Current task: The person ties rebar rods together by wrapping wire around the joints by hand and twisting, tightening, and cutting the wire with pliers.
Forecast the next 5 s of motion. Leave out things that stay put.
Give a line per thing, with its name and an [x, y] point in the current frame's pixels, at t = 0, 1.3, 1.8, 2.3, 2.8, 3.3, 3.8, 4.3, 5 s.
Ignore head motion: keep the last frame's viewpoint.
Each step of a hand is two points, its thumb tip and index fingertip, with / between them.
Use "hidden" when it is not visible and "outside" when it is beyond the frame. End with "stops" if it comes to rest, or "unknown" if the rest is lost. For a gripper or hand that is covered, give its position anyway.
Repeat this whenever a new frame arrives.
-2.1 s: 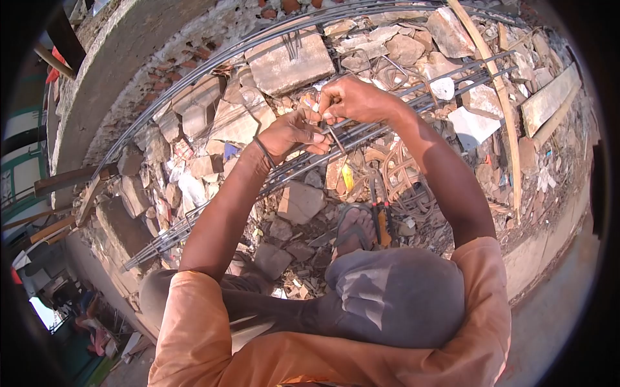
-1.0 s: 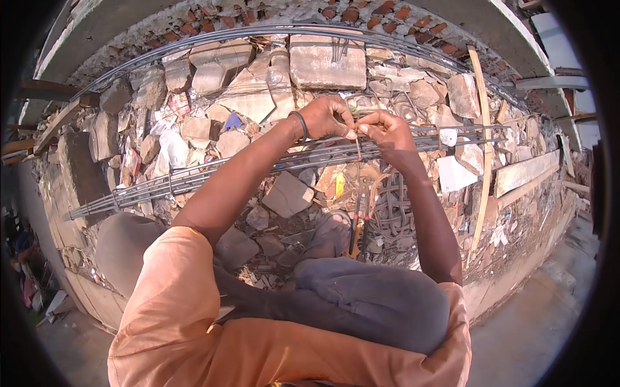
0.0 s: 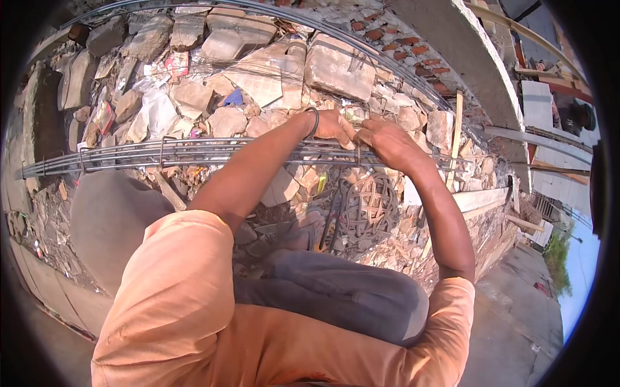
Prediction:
black and red handled pliers: [332, 215] [332, 215] [342, 207] [409, 183] [396, 123] [391, 127] [391, 131] [390, 144] [387, 140]
right hand: [370, 141]/[366, 139] [333, 224]/[355, 208] [328, 230]/[350, 219] [414, 209]/[413, 196] [434, 142]/[402, 110] [422, 142]/[401, 118] [425, 145]/[405, 122] [404, 160]/[420, 165] [414, 149]/[409, 132]

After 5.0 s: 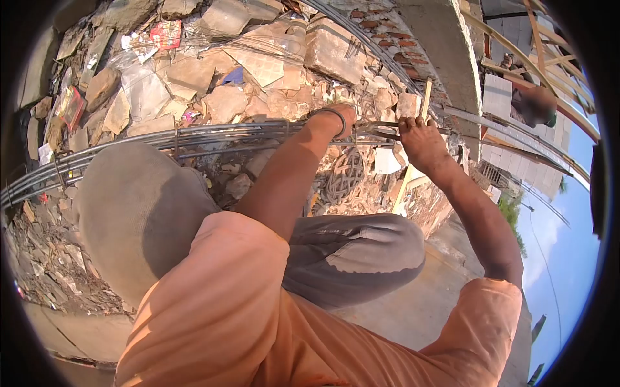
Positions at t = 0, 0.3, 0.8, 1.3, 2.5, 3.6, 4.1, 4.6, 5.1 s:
black and red handled pliers: [388, 130] [386, 135] [382, 139] [386, 135] [408, 126] [396, 99] [392, 116] [380, 105] [390, 93]
short thin tie wire: [355, 128] [354, 128] [352, 128] hidden hidden [377, 132] [361, 129] [351, 128] hidden
left hand: [344, 130]/[348, 123] [344, 130]/[350, 123] [342, 131]/[348, 124] [341, 131]/[346, 125] [390, 139]/[388, 113] [381, 114]/[377, 104] [345, 134]/[341, 127] [339, 134]/[334, 127] [377, 112]/[370, 104]
right hand: [411, 140]/[407, 125] [413, 144]/[406, 129] [393, 144]/[392, 136] [408, 152]/[406, 132] [401, 134]/[409, 130] [424, 85]/[411, 73] [423, 105]/[419, 101] [405, 77]/[397, 76] [404, 76]/[396, 73]

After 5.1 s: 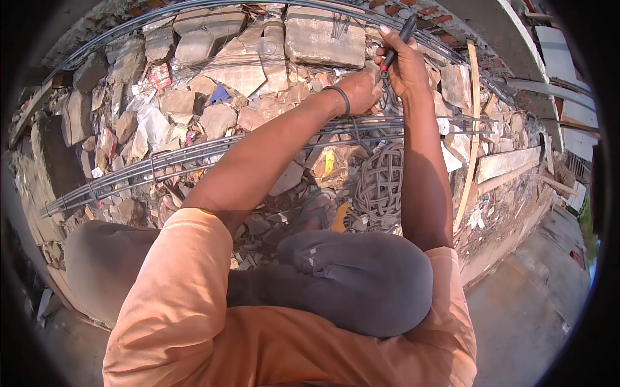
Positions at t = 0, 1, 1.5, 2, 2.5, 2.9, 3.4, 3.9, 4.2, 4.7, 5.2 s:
black and red handled pliers: [388, 60] [386, 79] [371, 62] [366, 63] [368, 63] [375, 67] [382, 68] [372, 60] [369, 55] [354, 48] [363, 59]
left hand: [381, 90]/[374, 83] [388, 112]/[384, 84] [375, 86]/[384, 86] [377, 77]/[379, 76] [378, 82]/[372, 72] [394, 91]/[392, 83] [399, 91]/[399, 83] [403, 82]/[383, 71] [393, 67]/[377, 66] [381, 62]/[368, 59] [393, 78]/[391, 69]
right hand: [390, 30]/[383, 31] [415, 44]/[405, 43] [407, 33]/[375, 8] [389, 12]/[369, 15] [399, 20]/[381, 23] [421, 8]/[394, 6] [446, 39]/[409, 18] [408, 5]/[384, 6] [413, 2]/outside outside/[367, 3] outside/[377, 3]

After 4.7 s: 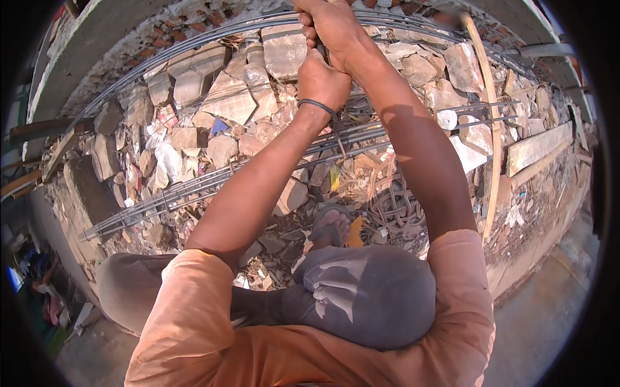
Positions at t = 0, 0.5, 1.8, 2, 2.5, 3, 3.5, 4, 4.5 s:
black and red handled pliers: [325, 56] [335, 66] [425, 170] [412, 197] [378, 208] stops
long thin tie wire: hidden hidden hidden hidden hidden [300, 81] [217, 81] [302, 109] [231, 128]
left hand: [349, 64]/[337, 64] [359, 79]/[360, 68] [332, 78]/[336, 62] [318, 91]/[323, 77] [279, 60]/[281, 47] [237, 54]/[233, 54] [148, 66]/[145, 64] [219, 103]/[220, 79] [210, 103]/[216, 85]
right hand: outside/[297, 9] outside/[311, 3] [471, 174]/[479, 157] [431, 221]/[440, 205] [421, 188]/[420, 180] [370, 129]/[363, 118] [315, 74]/[301, 68] [426, 131]/[420, 115] [256, 170]/[250, 160]

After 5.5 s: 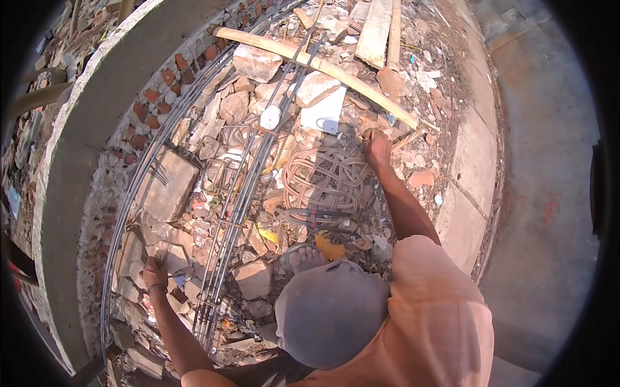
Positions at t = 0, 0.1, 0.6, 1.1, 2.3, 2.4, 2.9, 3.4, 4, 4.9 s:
long thin tie wire: [262, 193] [261, 205] [252, 212] [305, 194] [164, 242] [146, 254] [149, 259] [137, 224] [81, 264] [61, 313]
left hand: [163, 266]/[158, 264] [162, 266]/[157, 264] [160, 267]/[156, 263] [160, 271]/[155, 260] [158, 274]/[157, 270] [158, 279]/[157, 273] [159, 285]/[157, 280] [157, 282]/[157, 279] [68, 283]/[72, 260] [61, 328]/[61, 316]
right hand: [368, 136]/[369, 132] [362, 145]/[362, 139] [332, 157]/[339, 148] [469, 88]/[462, 88] [182, 232]/[173, 229] [139, 252]/[133, 247] [147, 238]/[149, 229] [102, 94]/[112, 95] [79, 272]/[83, 267] [65, 314]/[55, 293]

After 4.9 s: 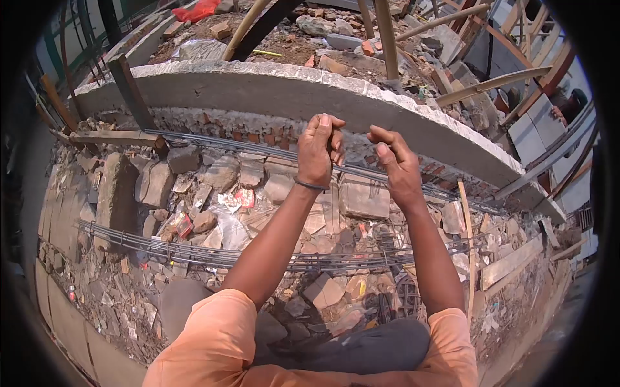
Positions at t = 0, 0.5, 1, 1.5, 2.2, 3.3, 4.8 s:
long thin tie wire: [356, 133] [367, 145] [328, 145] [295, 150] [247, 109] [238, 166] hidden
left hand: [323, 116]/[339, 124] [371, 160]/[379, 174] [257, 99]/[278, 110] [184, 101]/[192, 112] [135, 63]/[147, 68] [158, 70]/[175, 67] unknown
right hand: [378, 147]/[374, 132] [370, 128]/[366, 129] [366, 150]/[358, 143] [377, 155]/[364, 149] [348, 137]/[354, 123] [300, 242]/[294, 239] unknown

